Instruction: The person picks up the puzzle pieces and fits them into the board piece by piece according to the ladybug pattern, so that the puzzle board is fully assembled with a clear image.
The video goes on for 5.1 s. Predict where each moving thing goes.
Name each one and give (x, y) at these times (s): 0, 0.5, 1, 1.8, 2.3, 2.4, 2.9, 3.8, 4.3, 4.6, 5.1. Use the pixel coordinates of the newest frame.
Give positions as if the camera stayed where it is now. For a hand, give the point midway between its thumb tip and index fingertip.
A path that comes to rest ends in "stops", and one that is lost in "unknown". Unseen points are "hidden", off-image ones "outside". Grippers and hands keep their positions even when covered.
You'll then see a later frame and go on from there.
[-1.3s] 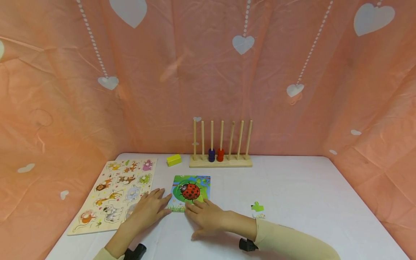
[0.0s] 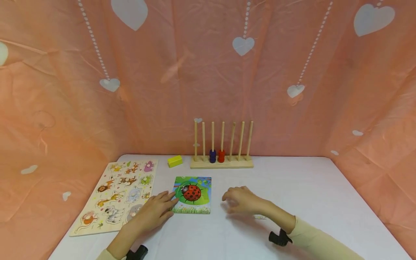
green jigsaw puzzle piece: (259, 214) (259, 214) (259, 211) (259, 211) (252, 208) (242, 205) (206, 197) (202, 202) stops
right hand: (223, 207) (258, 208) (253, 210) (254, 215) (245, 209) (238, 205) (203, 196) (198, 199) (197, 204) stops

